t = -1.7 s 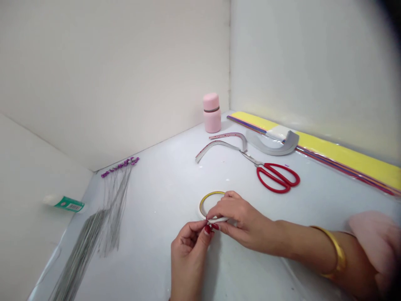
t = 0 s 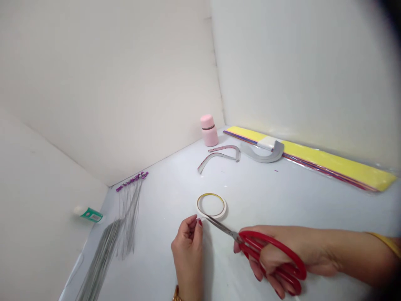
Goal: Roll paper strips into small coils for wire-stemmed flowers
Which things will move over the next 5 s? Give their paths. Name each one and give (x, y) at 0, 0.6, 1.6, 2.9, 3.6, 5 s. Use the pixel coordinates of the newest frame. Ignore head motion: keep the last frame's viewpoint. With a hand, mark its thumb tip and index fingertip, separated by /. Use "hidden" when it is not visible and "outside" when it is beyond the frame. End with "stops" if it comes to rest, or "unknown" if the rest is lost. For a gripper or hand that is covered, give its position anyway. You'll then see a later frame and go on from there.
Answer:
red-handled scissors: (256, 248) (248, 244) (245, 239) (245, 239) (243, 239) (253, 213)
right hand: (275, 272)/(239, 254) (263, 265)/(245, 253) (263, 261)/(235, 246) (262, 261)/(233, 246) (253, 257)/(229, 249) (253, 211)/(249, 215)

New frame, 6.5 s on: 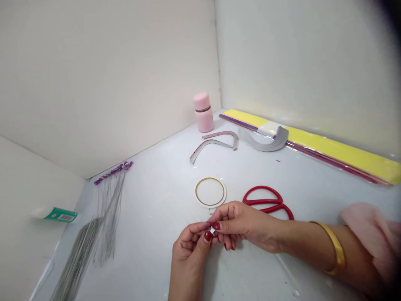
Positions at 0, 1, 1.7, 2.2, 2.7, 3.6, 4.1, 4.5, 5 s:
right hand: (215, 228)/(211, 230) (214, 229)/(210, 230) (213, 227)/(213, 231) (215, 229)/(215, 234) (215, 232)/(216, 231) (214, 227)/(214, 231) (216, 233)/(218, 238) stops

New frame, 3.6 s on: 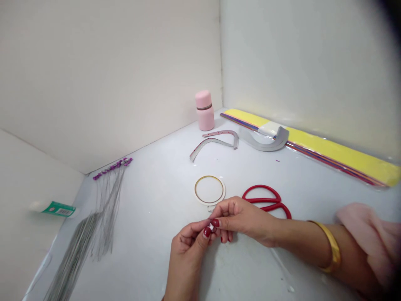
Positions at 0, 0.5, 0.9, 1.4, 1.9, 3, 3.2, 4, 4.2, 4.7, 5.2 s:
left hand: (211, 227)/(214, 224) (212, 226)/(211, 224) (212, 226)/(212, 226) (212, 226)/(212, 226) (213, 226)/(213, 227) (214, 227)/(214, 226) (214, 227)/(215, 227) (215, 227)/(216, 226) (215, 229)/(215, 227) (214, 228)/(214, 223) (208, 225)/(206, 219)
right hand: (212, 223)/(212, 227) (214, 229)/(215, 234) (214, 229)/(216, 236) (215, 229)/(216, 237) (215, 229)/(218, 239) (218, 227)/(220, 241) (216, 227)/(219, 240) (216, 227)/(216, 235) (216, 225)/(215, 235) (215, 224)/(215, 233) (218, 211)/(218, 218)

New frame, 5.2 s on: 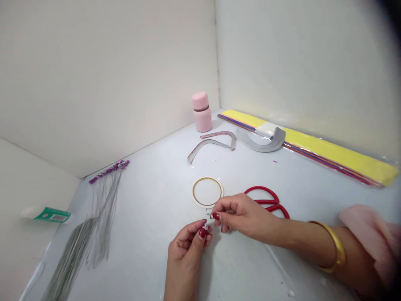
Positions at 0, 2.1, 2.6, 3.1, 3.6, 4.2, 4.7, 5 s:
small purple paper coil with tape: (206, 227) hidden hidden hidden (178, 224) (179, 221) (190, 230) (197, 231)
thin grey-green floral wire: hidden hidden hidden hidden (201, 194) (257, 208) (261, 208) (263, 203)
right hand: (217, 214)/(216, 221) outside outside outside (222, 179)/(223, 189) (223, 218)/(223, 226) (216, 218)/(200, 220) (223, 227)/(212, 233)

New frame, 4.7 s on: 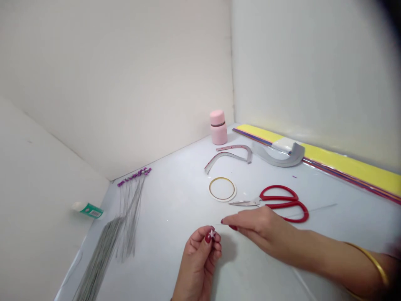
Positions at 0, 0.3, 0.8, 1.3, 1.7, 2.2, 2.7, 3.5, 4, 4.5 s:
small purple paper coil with tape: (212, 233) (219, 235) (223, 237) (223, 237) (224, 236) (224, 237) (225, 236) (229, 239) stops
thin grey-green floral wire: (281, 218) (283, 214) (289, 221) (288, 221) (287, 221) (288, 222) (288, 220) (280, 214) stops
left hand: (214, 235)/(211, 231) (222, 236)/(217, 233) (228, 238)/(222, 238) (228, 237)/(222, 238) (228, 238)/(222, 237) (228, 238)/(223, 237) (228, 237)/(223, 236) (231, 242)/(228, 241) (232, 243)/(230, 242) (232, 241)/(228, 239)
right hand: (237, 225)/(221, 225) (244, 234)/(233, 239) (251, 243)/(236, 248) (250, 241)/(232, 244) (250, 239)/(232, 242) (250, 241)/(235, 246) (250, 241)/(235, 245) (250, 239)/(245, 247) (252, 242)/(244, 249) (244, 241)/(243, 243)

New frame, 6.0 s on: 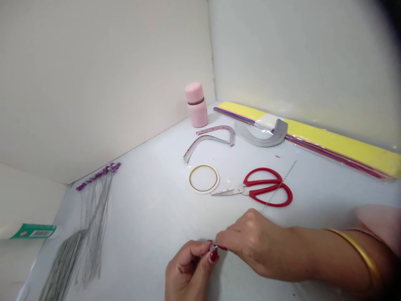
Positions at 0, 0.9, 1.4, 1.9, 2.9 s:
left hand: (217, 252)/(214, 250) (218, 252)/(214, 250) (218, 253)/(214, 251) (217, 251)/(215, 250) (216, 248)/(207, 236)
right hand: (238, 247)/(233, 255) (236, 245)/(232, 253) (237, 245)/(231, 253) (237, 246)/(231, 254) (236, 240)/(228, 247)

